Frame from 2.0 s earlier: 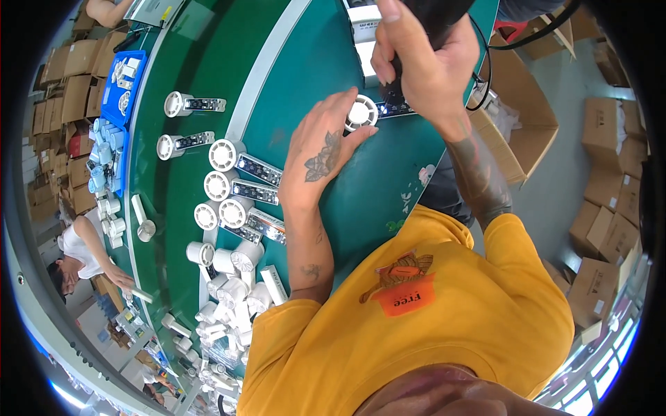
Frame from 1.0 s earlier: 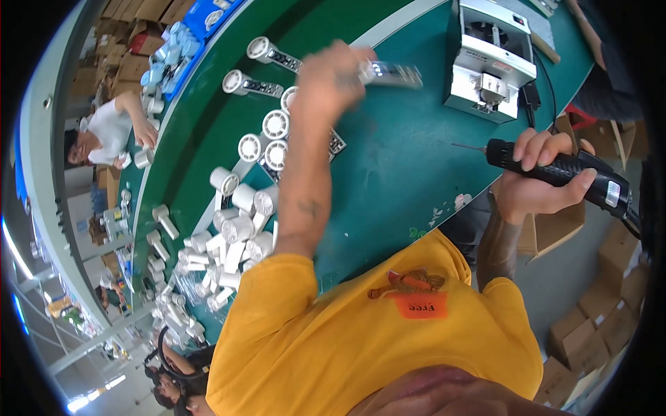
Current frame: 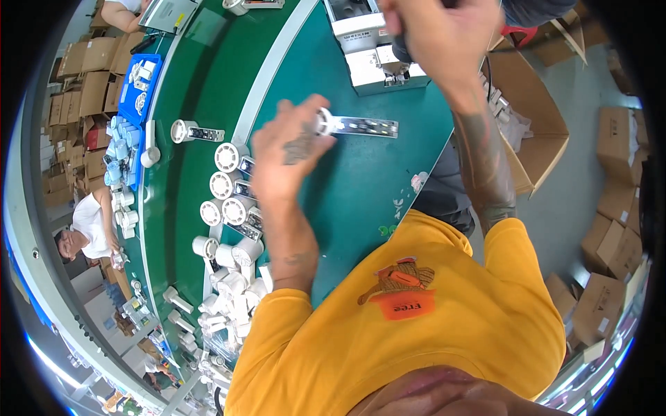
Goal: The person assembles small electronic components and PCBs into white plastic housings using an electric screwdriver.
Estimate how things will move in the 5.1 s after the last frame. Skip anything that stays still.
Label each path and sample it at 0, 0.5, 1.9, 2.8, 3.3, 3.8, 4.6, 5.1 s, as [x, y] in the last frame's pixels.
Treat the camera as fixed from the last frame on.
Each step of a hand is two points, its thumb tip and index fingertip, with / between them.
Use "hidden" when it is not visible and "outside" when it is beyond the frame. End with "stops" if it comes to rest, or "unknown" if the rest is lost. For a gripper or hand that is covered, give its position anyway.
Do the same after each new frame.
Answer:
black electric screwdriver: [421, 21] [463, 47] [445, 32] [472, 47] [469, 62] [399, 40] [393, 55] [399, 31]
white handheld fan housing with PCB: [352, 125] [371, 125] [366, 126] [364, 126] [364, 126] [374, 122] [360, 124] [371, 124]
left hand: [322, 142]/[318, 108] [375, 136]/[373, 118] [377, 133]/[376, 117] [376, 134]/[373, 117] [375, 133]/[372, 117] [382, 136]/[383, 103] [371, 144]/[360, 106] [368, 144]/[351, 103]
right hand: outside [425, 22]/[429, 18] [410, 6]/outside [442, 21]/[444, 15] [437, 55]/[435, 47] outside [363, 82]/[374, 61] outside

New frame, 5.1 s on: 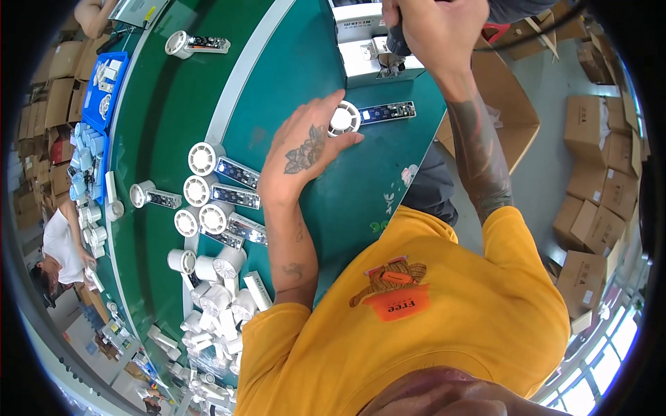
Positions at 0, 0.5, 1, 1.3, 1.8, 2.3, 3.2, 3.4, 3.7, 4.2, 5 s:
black electric screwdriver: [411, 21] [410, 32] [451, 115] [503, 111] [497, 108] [439, 2] [474, 49] [473, 61] [488, 106] [442, 16] [470, 54]
white handheld fan housing with PCB: [369, 114] [359, 117] [347, 120] [211, 119] [159, 158] [122, 193] stops
white handheld fan housing with PCB: [154, 197] [154, 197] [154, 197] [154, 197] [144, 214] [366, 115] [355, 112] [353, 113] stops
left hand: [356, 137]/[337, 95] [358, 137]/[341, 97] [345, 139]/[351, 105] [222, 137]/[206, 108] [132, 212]/[124, 205] [331, 105]/[296, 115] [369, 123]/[360, 112] [369, 120]/[359, 111] [368, 121]/[359, 110] [366, 121]/[359, 110] [365, 126]/[362, 110]
right hand: outside [362, 10]/[375, 2] [378, 108]/[388, 78] [535, 95]/[508, 53] [502, 83]/[483, 61] outside [449, 35]/[439, 29] [441, 47]/[436, 48] [452, 85]/[461, 62] outside [422, 40]/[433, 33]

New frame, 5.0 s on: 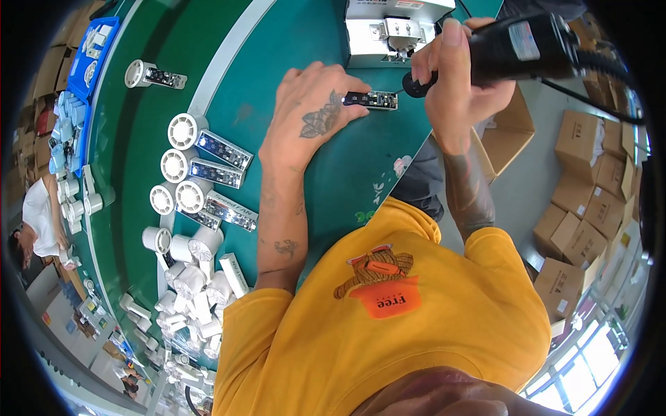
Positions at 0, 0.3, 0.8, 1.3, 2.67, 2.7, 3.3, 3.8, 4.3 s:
black electric screwdriver: [494, 54] [498, 27] [451, 27] [477, 32] [492, 54] [501, 59] [499, 59] [448, 42] [456, 64]
white handheld fan housing with PCB: [357, 100] [389, 98] [381, 95] [380, 95] [382, 96] [384, 95] [381, 95] [371, 96] [368, 97]
left hand: [362, 110]/[362, 93] [392, 107]/[395, 90] [353, 116]/[356, 70] [354, 116]/[356, 75] stops
right hand: [446, 29]/[458, 25] outside outside [402, 10]/[417, 18] [439, 42]/[451, 35] [461, 59]/[475, 45] [451, 28]/[449, 21] [492, 77]/[395, 14] [522, 83]/[367, 13]

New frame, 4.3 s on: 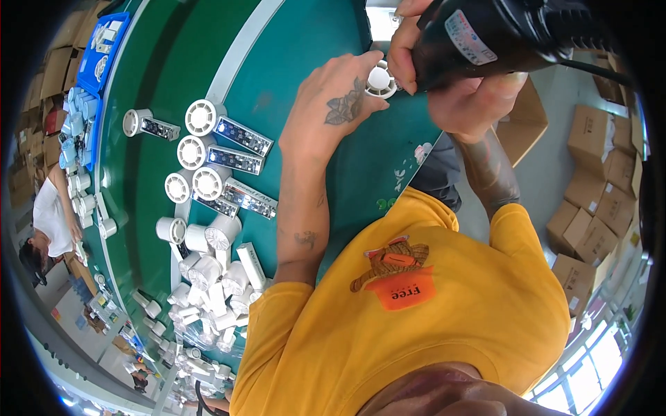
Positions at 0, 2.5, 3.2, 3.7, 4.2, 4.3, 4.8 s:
black electric screwdriver: [479, 44] [488, 35] [547, 93] [529, 102] outside outside [543, 55]
white handheld fan housing with PCB: [390, 81] [485, 84] [302, 66] [106, 127] stops
white handheld fan housing with PCB: [150, 126] [150, 126] [150, 126] [136, 173] [396, 83] [399, 72] [414, 59]
left hand: [377, 105]/[376, 63] [375, 109]/[392, 65] [266, 88]/[267, 54] [131, 158]/[118, 156] [331, 68]/[294, 67] [344, 79]/[307, 79] [373, 94]/[364, 75]
right hand: [541, 59]/outside [534, 97]/[481, 26] [605, 144]/[567, 40] [580, 118]/[527, 60] unknown

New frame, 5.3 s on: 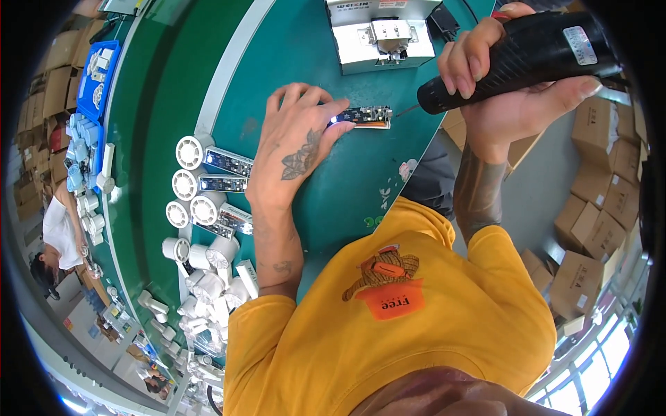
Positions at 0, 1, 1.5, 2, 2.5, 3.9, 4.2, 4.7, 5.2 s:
black electric screwdriver: [515, 58] [496, 67] [493, 128] [483, 144] [406, 23] [424, 22] [415, 39] [377, 37] [399, 41]
white handheld fan housing with PCB: [349, 118] [351, 115] [347, 117] [345, 121] [356, 110] [384, 108] [364, 114] [349, 114] [349, 114]
left hand: [348, 126]/[344, 104] [358, 127]/[365, 105] [365, 126]/[363, 103] [360, 125]/[363, 104] [361, 115]/[364, 94] [381, 114]/[381, 89] [350, 126]/[333, 85] [346, 130]/[327, 89] [341, 133]/[329, 94]
right hand: [603, 92]/[504, 13] [577, 113]/[492, 24] [540, 232]/[464, 72] [535, 220]/[442, 74] unknown

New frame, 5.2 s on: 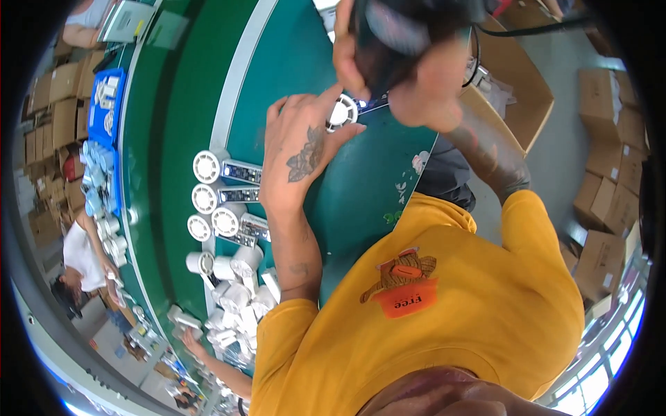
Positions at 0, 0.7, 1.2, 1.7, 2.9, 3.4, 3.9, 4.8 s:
black electric screwdriver: [401, 36] [394, 36] [396, 36] [404, 43] [460, 1] [472, 34] [494, 45] [429, 23]
white handheld fan housing with PCB: [360, 108] [362, 112] [355, 115] [359, 116] [127, 101] stops
white handheld fan housing with PCB: [229, 170] [229, 170] [229, 170] [229, 170] [371, 108] [384, 104] [383, 104] [371, 105]
left hand: [355, 132]/[340, 95] [362, 126]/[342, 86] [362, 129]/[345, 88] [364, 131]/[352, 90] [343, 98]/[312, 115] [381, 113]/[374, 98] [383, 113]/[376, 96] [376, 115]/[369, 98]
right hand: outside/[346, 19] [542, 19]/outside [522, 35]/outside [515, 132]/[397, 49] unknown

